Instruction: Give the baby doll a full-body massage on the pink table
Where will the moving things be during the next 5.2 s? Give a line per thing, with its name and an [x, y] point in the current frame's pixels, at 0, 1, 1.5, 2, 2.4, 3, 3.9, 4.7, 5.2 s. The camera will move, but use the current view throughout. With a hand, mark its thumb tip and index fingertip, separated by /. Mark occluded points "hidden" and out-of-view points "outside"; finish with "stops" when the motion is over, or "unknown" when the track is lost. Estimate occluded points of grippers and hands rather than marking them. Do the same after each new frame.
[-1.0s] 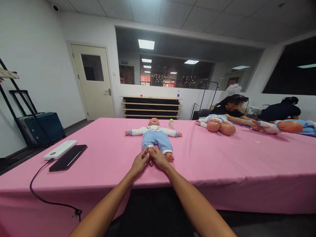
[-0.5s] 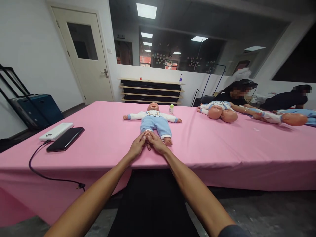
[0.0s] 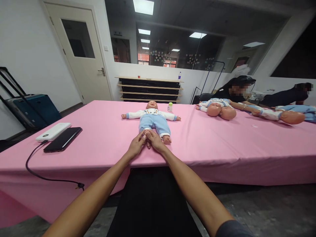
left hand: [146, 136]/[146, 129] [146, 137]/[146, 129] [145, 136]/[144, 141] [146, 137]/[144, 138] [145, 139]/[145, 137] [131, 129]/[131, 127] [149, 145]/[150, 144] [149, 141]/[151, 136] [146, 128]/[149, 131]
right hand: [148, 133]/[144, 134] [150, 131]/[145, 131] [147, 136]/[149, 127] unknown

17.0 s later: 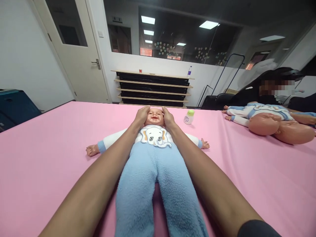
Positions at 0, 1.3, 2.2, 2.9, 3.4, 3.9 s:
right hand: [162, 106]/[158, 111] [159, 111]/[157, 110] [158, 112]/[157, 110] [160, 111]/[157, 111] [159, 111]/[157, 111] [157, 112]/[157, 111]

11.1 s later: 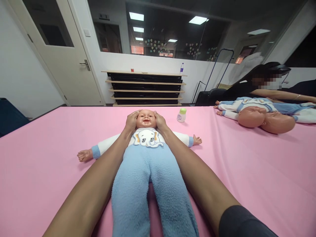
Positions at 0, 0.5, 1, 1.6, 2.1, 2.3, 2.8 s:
left hand: [141, 112]/[142, 111] [143, 113]/[144, 111] [143, 113]/[144, 111] [140, 113]/[143, 111] [141, 113]/[143, 113] [145, 118]/[143, 112] [151, 128]/[144, 111]
right hand: [154, 110]/[151, 113] [151, 112]/[149, 112] [150, 114]/[149, 112] [154, 111]/[151, 113] [148, 120]/[153, 111] [147, 124]/[154, 111] [146, 127]/[155, 110]

